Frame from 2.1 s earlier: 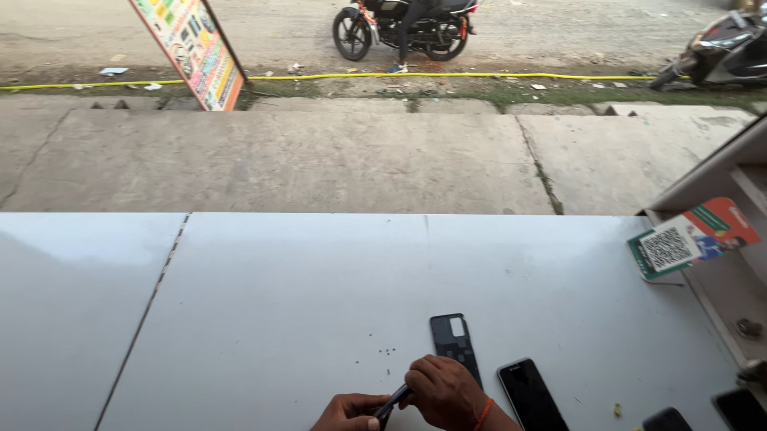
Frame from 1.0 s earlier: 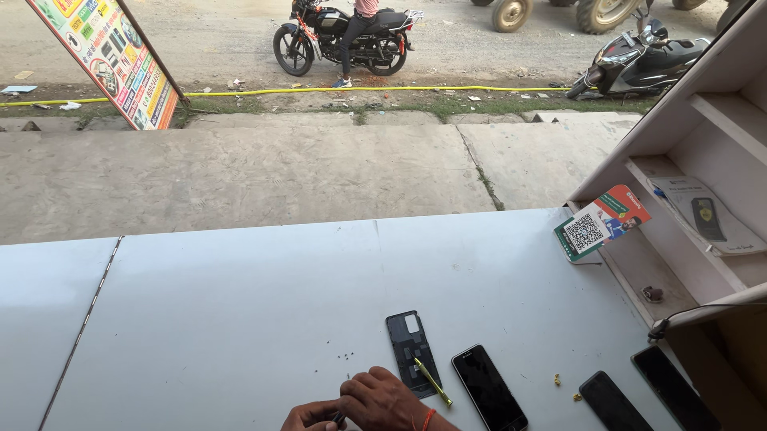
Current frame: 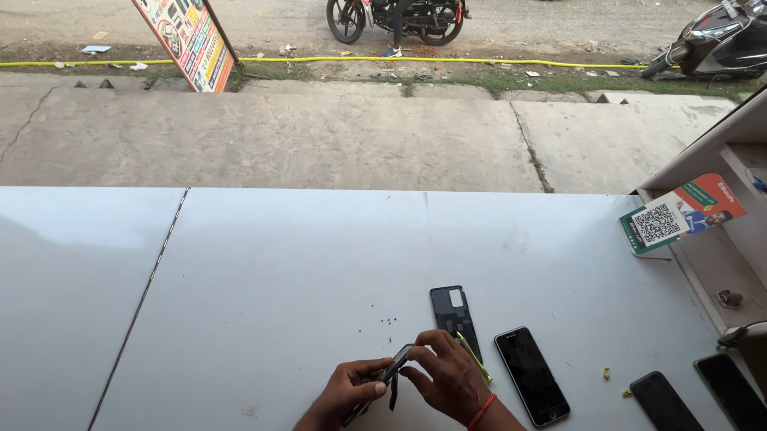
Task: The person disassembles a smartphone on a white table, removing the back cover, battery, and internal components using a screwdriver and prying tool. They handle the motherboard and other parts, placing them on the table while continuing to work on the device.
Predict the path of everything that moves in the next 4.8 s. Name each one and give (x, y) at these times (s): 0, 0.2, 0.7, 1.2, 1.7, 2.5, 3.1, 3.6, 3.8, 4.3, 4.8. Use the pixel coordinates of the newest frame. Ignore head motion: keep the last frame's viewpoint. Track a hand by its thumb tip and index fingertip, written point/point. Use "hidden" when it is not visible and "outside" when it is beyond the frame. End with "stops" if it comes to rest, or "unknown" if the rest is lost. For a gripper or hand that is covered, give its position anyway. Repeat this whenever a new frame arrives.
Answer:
left hand: (383, 384)/(392, 366) (385, 386)/(392, 366) (377, 367)/(395, 366) (383, 372)/(395, 365) (383, 374)/(395, 364) (390, 385)/(395, 368) (384, 385)/(394, 373) (374, 373)/(390, 376) (367, 369)/(384, 376) (361, 363)/(376, 381) (361, 362)/(380, 378)
right hand: (404, 375)/(412, 356) (401, 377)/(410, 361) (384, 393)/(394, 374) (377, 386)/(383, 375) (406, 373)/(413, 353) (411, 357)/(419, 351) (409, 370)/(423, 356) (399, 374)/(422, 352) (392, 373)/(420, 352) (390, 364)/(417, 355) (388, 372)/(418, 357)

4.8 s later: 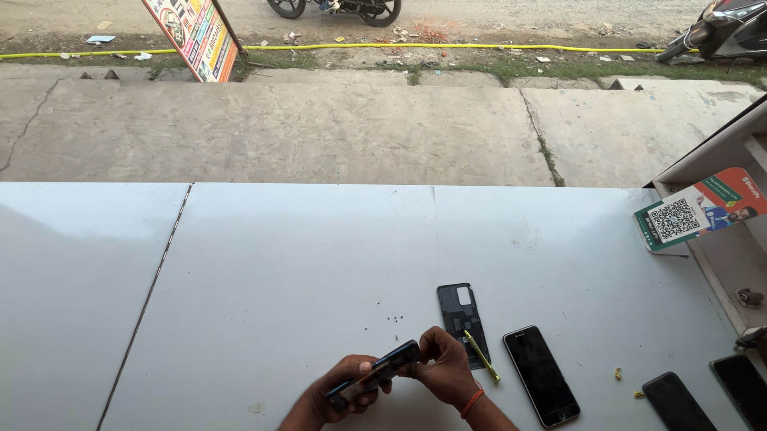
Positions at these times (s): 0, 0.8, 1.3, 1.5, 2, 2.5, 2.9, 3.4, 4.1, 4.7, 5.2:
smartphone body with exposed battery: (374, 374) (390, 367) (395, 364) (397, 368) (391, 370) (393, 370) (396, 369) (397, 372) (397, 372) (392, 362) (416, 384)
left hand: (367, 359)/(386, 374) (376, 345)/(413, 355) (374, 350)/(403, 356) (377, 351)/(404, 358) (379, 351)/(398, 365) (382, 353)/(398, 369) (385, 351)/(399, 367) (385, 354)/(399, 370) (384, 355)/(400, 368) (387, 363)/(403, 379) (400, 363)/(416, 391)
right hand: (394, 368)/(424, 354) (421, 332)/(432, 328) (425, 341)/(423, 344) (430, 353)/(415, 354) (424, 350)/(423, 319) (420, 349)/(423, 322) (420, 352)/(419, 318) (423, 357)/(414, 323) (422, 358)/(419, 317) (414, 345)/(422, 318) (443, 348)/(431, 327)

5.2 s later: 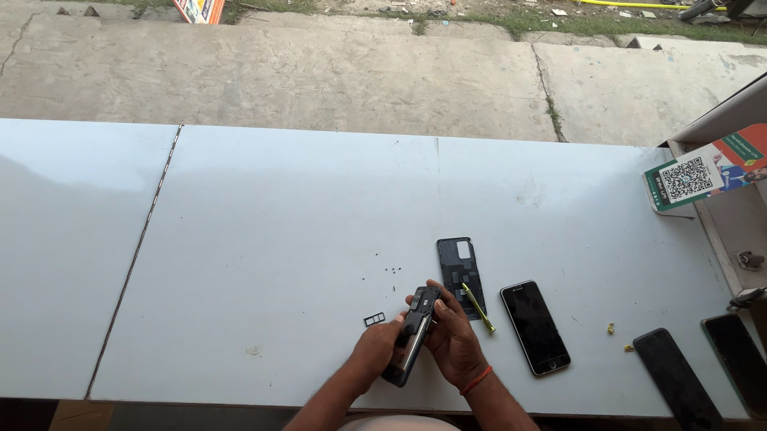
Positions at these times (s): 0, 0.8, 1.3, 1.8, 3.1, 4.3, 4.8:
smartphone body with exposed battery: (411, 335) (412, 347) (417, 355) (419, 362) (420, 368) (413, 353) (424, 333)
left hand: (396, 315)/(410, 342) (403, 338)/(407, 334) (405, 334)/(403, 340) (406, 339)/(403, 344) (414, 357)/(409, 321) (403, 355)/(403, 303) (379, 291)/(384, 284)
right hand: (439, 301)/(428, 281) (410, 310)/(410, 294) (410, 312)/(410, 307) (413, 307)/(412, 318) (414, 317)/(415, 327) (408, 298)/(411, 306) (431, 280)/(429, 291)

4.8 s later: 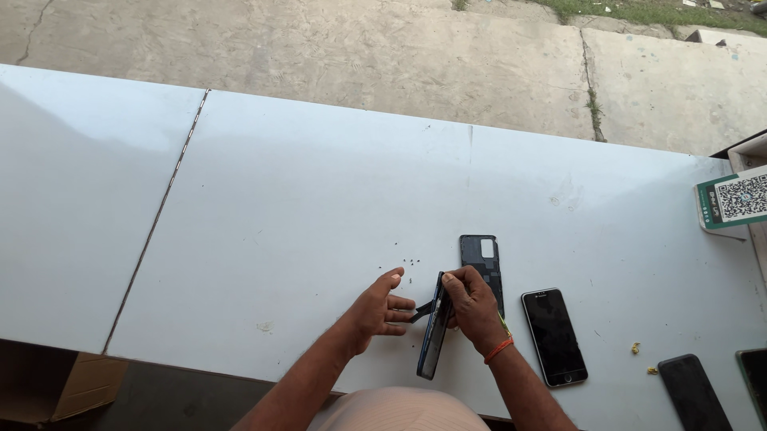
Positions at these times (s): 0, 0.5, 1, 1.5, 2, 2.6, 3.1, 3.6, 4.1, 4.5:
smartphone body with exposed battery: (435, 326) (434, 321) (430, 319) (427, 340) (423, 328) (451, 335) (454, 344) (456, 338) (441, 325) (435, 316)
left hand: (394, 278)/(399, 271) (432, 332)/(422, 302) (425, 340)/(415, 298) (418, 365)/(418, 320) (411, 351)/(418, 309) (425, 308)/(440, 320) (421, 298)/(433, 315) (432, 312)/(471, 340) (437, 328)/(455, 321) (430, 359)/(429, 300)
right hand: (447, 273)/(444, 284) (456, 269)/(447, 280) (458, 276)/(445, 274) (448, 297)/(440, 295) (450, 294)/(445, 284) (484, 287)/(459, 277) (488, 290)/(455, 284) (487, 289)/(462, 277) (492, 279)/(470, 274) (452, 290)/(449, 275)

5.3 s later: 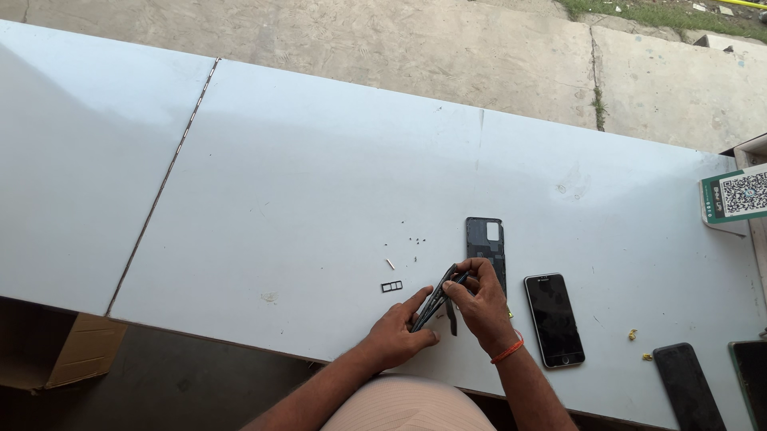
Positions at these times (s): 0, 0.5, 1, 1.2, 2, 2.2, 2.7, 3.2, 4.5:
smartphone body with exposed battery: (433, 302) (430, 311) (426, 312) (426, 312) (422, 302) (419, 297) (415, 295) (419, 295) (393, 285)
black phone midframe: (442, 299) (438, 309) (438, 307) (439, 304) (430, 296) (426, 294) (423, 292) (426, 289) (474, 295)
left hand: (434, 338)/(425, 290) (431, 312)/(425, 298) (427, 308)/(430, 310) (426, 307)/(430, 310) (427, 303)/(425, 301) (424, 300)/(421, 299) (423, 299)/(417, 295) (425, 292)/(419, 293) (379, 267)/(404, 278)
right hand: (448, 286)/(458, 270) (446, 284)/(457, 265) (442, 282)/(450, 263) (440, 284)/(449, 264) (438, 314)/(453, 292) (425, 340)/(434, 330) (426, 332)/(432, 331) (424, 305)/(428, 315) (489, 302)/(480, 303)

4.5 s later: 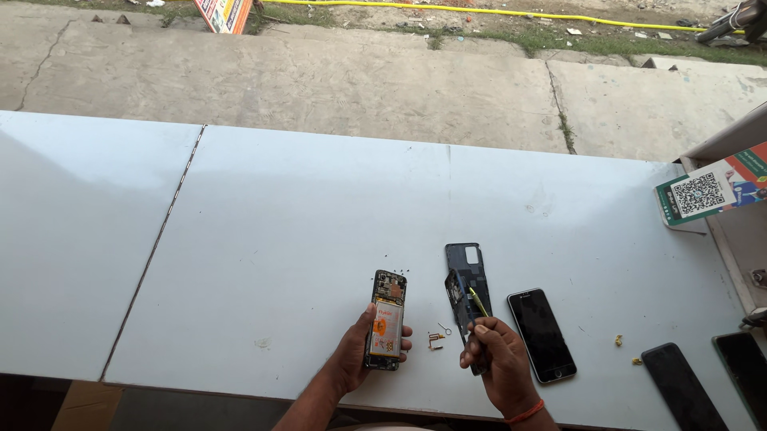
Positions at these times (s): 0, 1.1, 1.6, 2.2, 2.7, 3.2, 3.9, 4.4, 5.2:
smartphone body with exposed battery: (386, 320) (390, 323) (389, 325) (392, 328) stops
black phone midframe: (466, 321) (468, 332) (467, 332) (472, 334) (458, 336) stops
left hand: (370, 303)/(397, 312) (371, 305)/(402, 312) (371, 307)/(404, 319) (373, 309)/(402, 319) (375, 311)/(399, 322) stops
right hand: (481, 326)/(473, 328) (485, 324)/(480, 337) (479, 333)/(480, 344) (494, 331)/(489, 338) (479, 333)/(474, 342) stops

